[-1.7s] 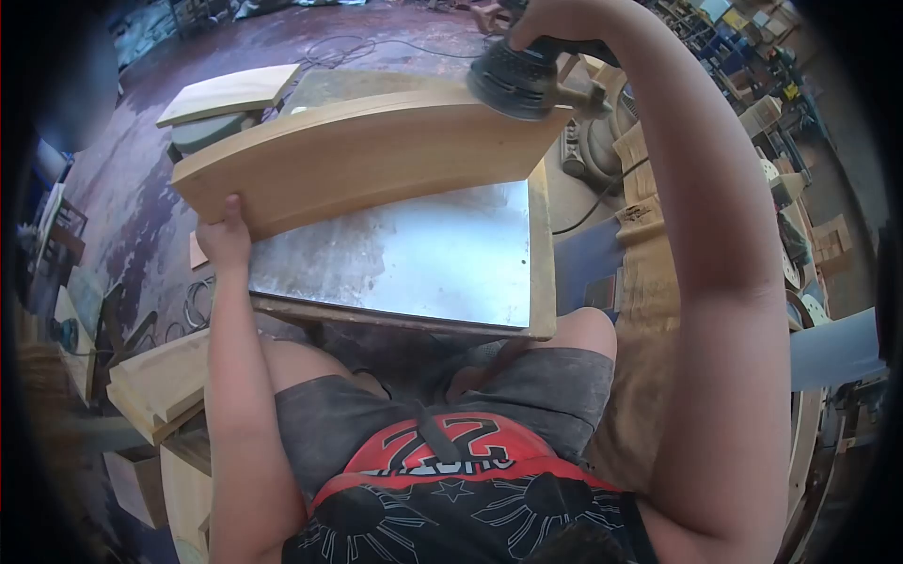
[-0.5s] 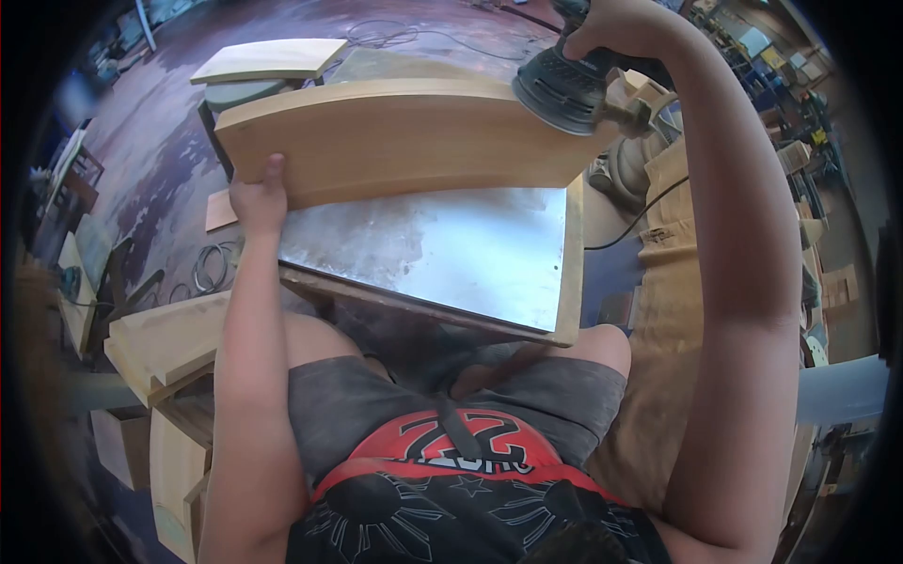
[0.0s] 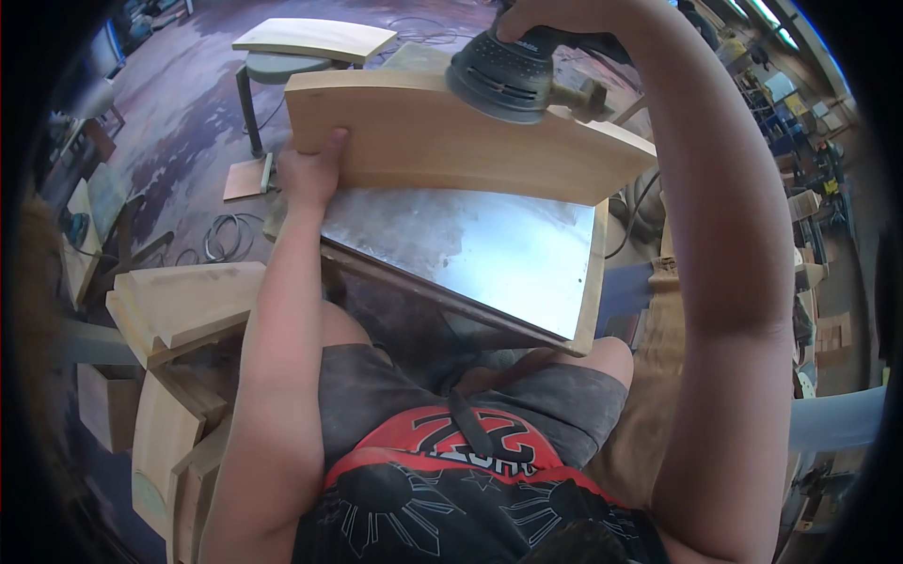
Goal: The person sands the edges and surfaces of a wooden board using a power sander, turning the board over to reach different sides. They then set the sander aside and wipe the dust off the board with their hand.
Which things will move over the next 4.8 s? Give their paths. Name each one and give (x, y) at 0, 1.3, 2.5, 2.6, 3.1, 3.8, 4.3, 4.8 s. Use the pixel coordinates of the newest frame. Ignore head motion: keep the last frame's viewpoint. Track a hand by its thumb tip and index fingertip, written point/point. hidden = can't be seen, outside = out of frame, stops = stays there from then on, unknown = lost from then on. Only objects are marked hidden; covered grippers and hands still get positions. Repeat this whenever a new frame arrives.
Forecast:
curved wooden board: (466, 141) (437, 154) (427, 144) (426, 145) (451, 145) (438, 148) (459, 139) (440, 139)
power sander: (508, 70) (569, 89) (438, 60) (422, 57) (553, 87) (493, 72) (520, 73) (335, 52)
left hand: (346, 129)/(319, 128) (305, 130)/(293, 131) (330, 130)/(319, 125) (328, 131)/(318, 128) (323, 130)/(312, 132) (323, 131)/(315, 130) (346, 133)/(328, 128) (357, 136)/(333, 125)
right hand: (516, 32)/outside (566, 51)/(555, 26) (435, 30)/(432, 7) (441, 33)/(435, 9) (556, 50)/(549, 27) (498, 30)/(495, 7) (517, 34)/outside (318, 13)/outside

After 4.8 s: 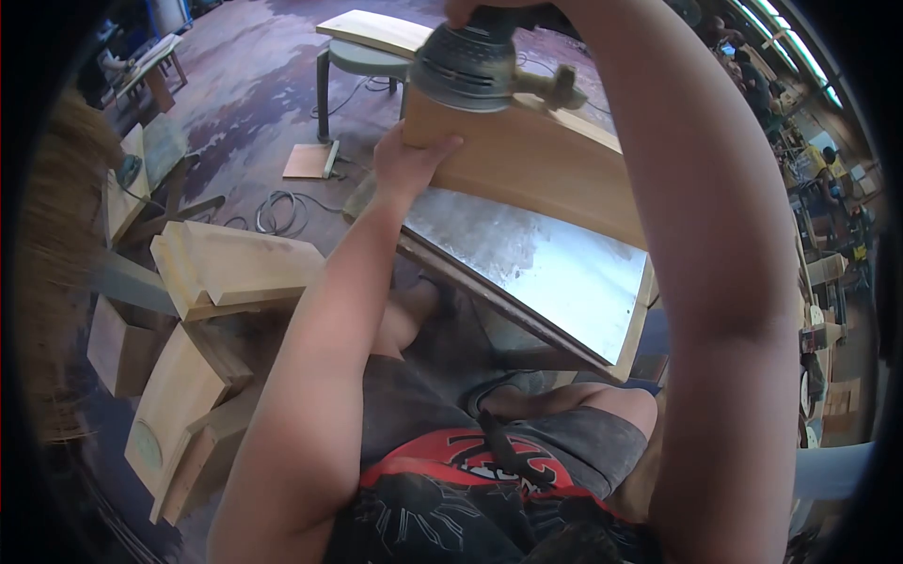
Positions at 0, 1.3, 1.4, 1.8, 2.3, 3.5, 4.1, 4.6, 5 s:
curved wooden board: (533, 159) (540, 163) (543, 165) (538, 162) hidden (544, 167) (549, 167) stops
power sander: (471, 59) (484, 69) (510, 72) (477, 69) (477, 72) (499, 87) (521, 82) (628, 130) (529, 84)
right hand: (468, 19)/(489, 1) (486, 25)/(510, 7) (504, 26)/(528, 6) (473, 21)/outside (474, 22)/outside (496, 42)/outside (524, 41)/(531, 22) (637, 97)/(653, 74) (532, 41)/(556, 30)

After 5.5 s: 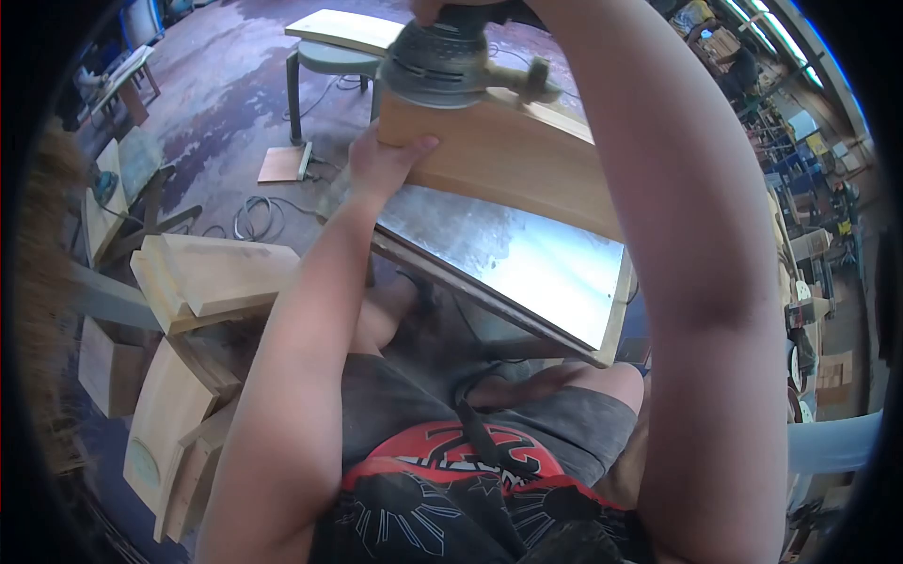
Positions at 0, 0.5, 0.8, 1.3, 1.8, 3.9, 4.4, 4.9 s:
curved wooden board: (511, 152) (528, 155) (523, 155) (509, 153) (521, 159) hidden (525, 166) (538, 170)
power sander: (442, 59) (602, 118) (620, 126) (429, 55) (529, 83) hidden (577, 109) (671, 168)
right hand: (433, 11)/outside (614, 83)/(616, 37) (635, 95)/(634, 42) (432, 16)/outside (531, 45)/(550, 11) unknown

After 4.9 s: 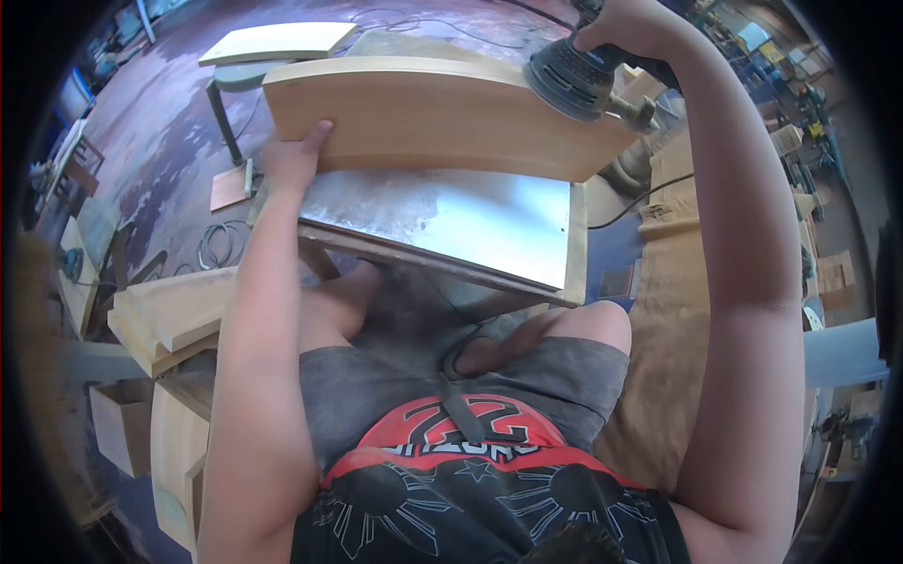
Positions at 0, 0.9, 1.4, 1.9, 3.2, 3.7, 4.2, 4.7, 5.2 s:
curved wooden board: (449, 120) (431, 113) (412, 118) (407, 116) hidden hidden (447, 126) stops
power sander: (576, 73) (613, 84) (336, 46) (335, 38) hidden hidden (630, 104) (668, 126) (611, 96)
left hand: (332, 122)/(306, 121) (338, 121)/(312, 114) (331, 121)/(311, 113) (301, 87)/(292, 103) unknown
right hand: (587, 45)/outside (623, 57)/(608, 19) (307, 9)/outside (311, 2)/outside unknown

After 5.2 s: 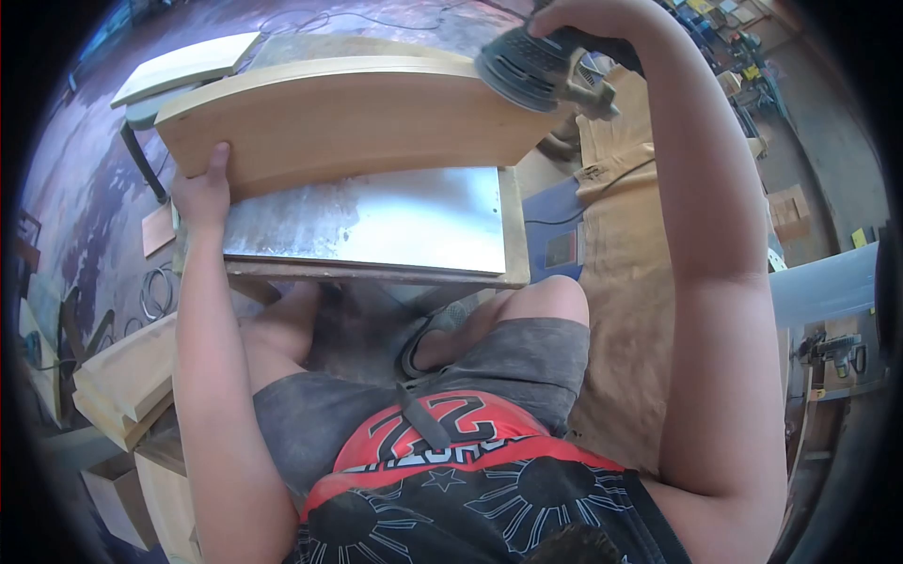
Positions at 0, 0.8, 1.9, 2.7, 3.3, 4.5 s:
curved wooden board: (356, 120) (358, 120) (338, 119) (329, 123) (341, 121) (367, 126)
power sander: (531, 63) (523, 57) (268, 50) (202, 72) (283, 47) (468, 48)
right hand: (543, 29)/outside (537, 24)/outside (251, 6)/outside (172, 37)/outside (254, 6)/outside (478, 5)/outside

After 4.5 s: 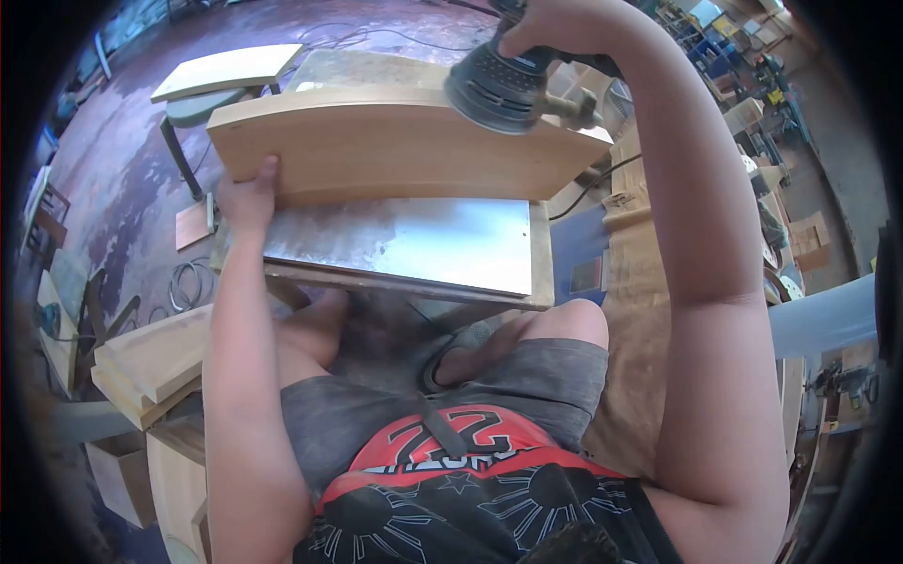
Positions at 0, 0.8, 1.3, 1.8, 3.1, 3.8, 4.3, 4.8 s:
curved wooden board: (406, 147) (406, 148) (366, 205) (382, 213) (335, 140) (321, 148) stops
power sander: (504, 82) (664, 183) (630, 166) (626, 181) (513, 31) (506, 35) (471, 35) (423, 39)
left hand: (276, 153)/(252, 154) (274, 152)/(256, 158) (226, 278)/(213, 269) (259, 312)/(251, 280) (209, 197)/(190, 199) (212, 198)/(192, 201) unknown
right hand: (514, 43)/outside (675, 161)/(672, 128) (649, 150)/(650, 118) (645, 165)/(645, 133) (512, 4)/outside (504, 7)/outside unknown

